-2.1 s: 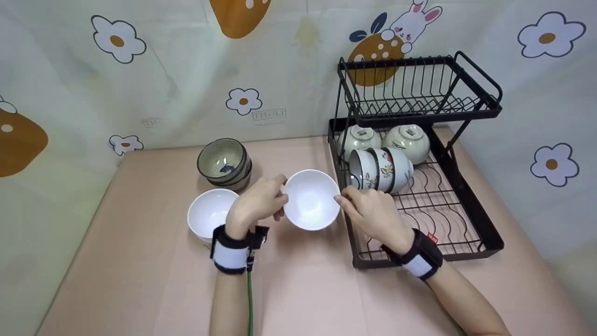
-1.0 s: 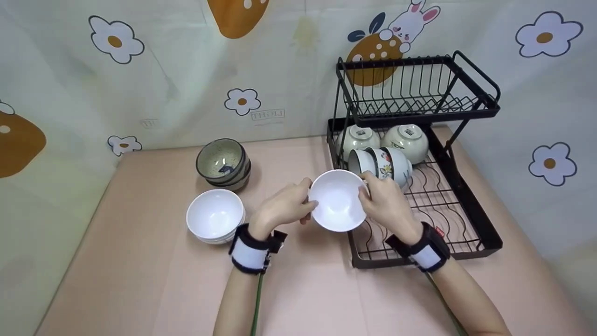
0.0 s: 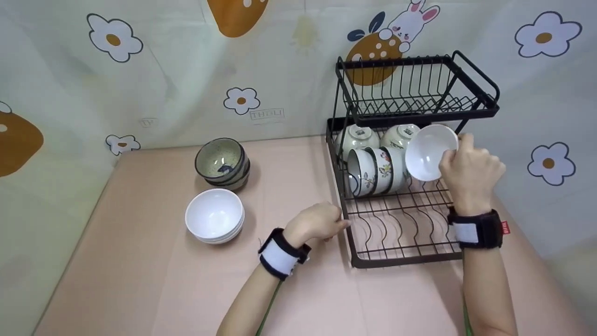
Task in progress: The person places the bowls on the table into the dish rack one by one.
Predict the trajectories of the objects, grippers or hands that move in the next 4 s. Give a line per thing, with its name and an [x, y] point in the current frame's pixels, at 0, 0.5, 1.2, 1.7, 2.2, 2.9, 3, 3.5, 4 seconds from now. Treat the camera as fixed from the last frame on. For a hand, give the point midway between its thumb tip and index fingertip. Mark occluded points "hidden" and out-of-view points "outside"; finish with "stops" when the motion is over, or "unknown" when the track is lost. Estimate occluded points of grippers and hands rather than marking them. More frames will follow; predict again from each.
white bowl: [430, 152] [437, 155] [426, 161] [413, 168] [406, 164] [406, 166] [406, 166] [411, 165] [411, 165]
right hand: [457, 150] [463, 157] [452, 158] [430, 155] [415, 157] [413, 159] [414, 158] [404, 164] [354, 206]

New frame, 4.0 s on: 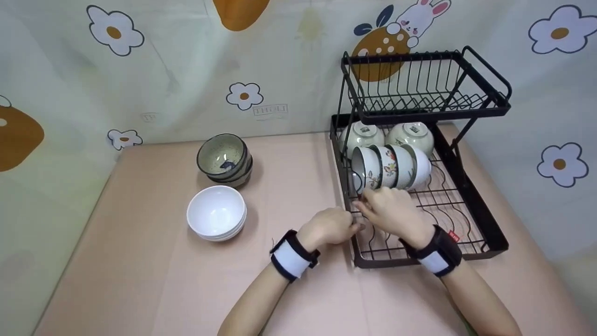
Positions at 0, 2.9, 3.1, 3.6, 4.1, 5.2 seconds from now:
white bowl: [216, 210] hidden [215, 205] [231, 194] [272, 193] [333, 201]
right hand: [358, 205] [349, 227] [349, 226] [350, 227] [349, 221] [357, 204]

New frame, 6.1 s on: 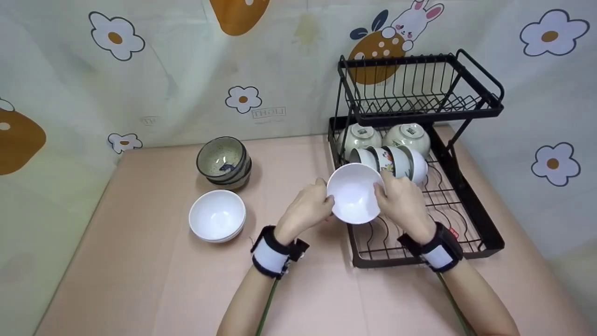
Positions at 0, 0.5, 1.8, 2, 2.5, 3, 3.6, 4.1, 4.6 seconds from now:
white bowl: [355, 193] [382, 177] [456, 153] [456, 153] [447, 156] [443, 160] [432, 166] [427, 167] [426, 167]
left hand: [326, 197] [340, 201] [348, 230] stops
right hand: [376, 186] [406, 168] [485, 159] [486, 159] [477, 161] [472, 163] [452, 163] [443, 163] [437, 157]

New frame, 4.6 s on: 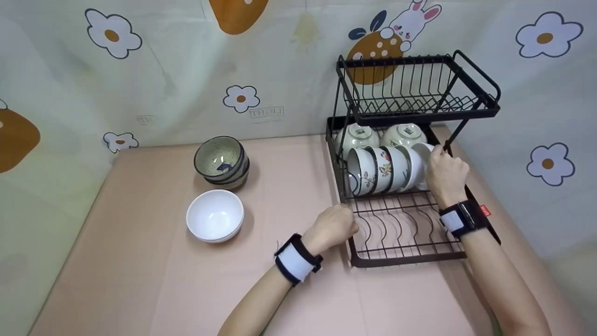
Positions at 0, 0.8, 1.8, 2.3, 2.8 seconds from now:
left hand: [346, 231] [346, 231] [347, 232] [347, 229] [323, 209]
right hand: [434, 157] [428, 158] [411, 161] [368, 189] [350, 208]

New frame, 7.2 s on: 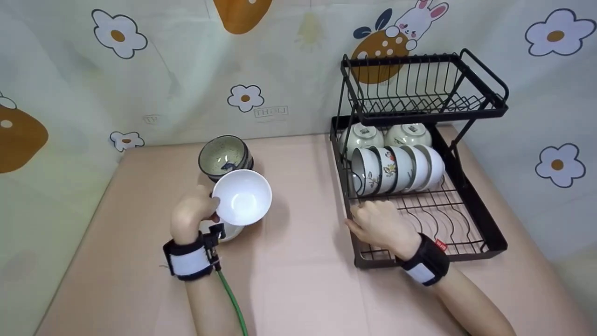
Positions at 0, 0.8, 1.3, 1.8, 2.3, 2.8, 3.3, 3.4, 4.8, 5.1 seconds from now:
white bowl: [242, 197] [283, 191] [309, 190] [336, 192] [353, 194] [366, 193] [382, 197] [384, 200] [373, 222] [376, 222]
left hand: [212, 210] [251, 196] [280, 194] [308, 195] [326, 197] [343, 201] [346, 220] [349, 221] stops
right hand: [349, 224] [355, 211] [358, 206] [361, 200] [377, 190] [391, 180] [401, 180] [400, 181] [381, 205] [387, 208]

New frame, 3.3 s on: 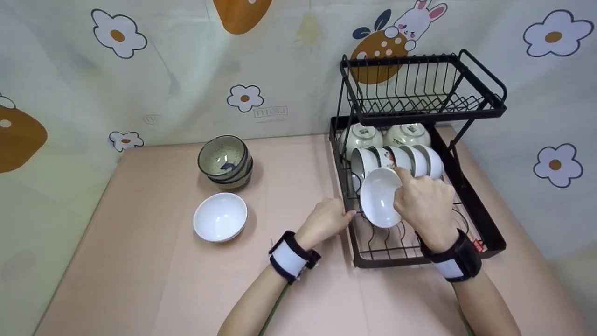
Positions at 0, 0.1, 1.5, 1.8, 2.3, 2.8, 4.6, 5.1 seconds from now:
white bowl: [382, 197] [383, 200] [372, 222] [375, 222] [376, 224] [381, 215] stops
white bowl: [220, 217] [220, 217] [220, 217] [220, 217] [220, 217] [220, 217] hidden [236, 209]
left hand: [346, 219] [348, 221] [349, 225] [349, 225] [348, 225] [328, 208] unknown
right hand: [400, 180] [399, 181] [380, 205] [386, 208] [379, 202] [376, 201] [355, 245] [356, 245]

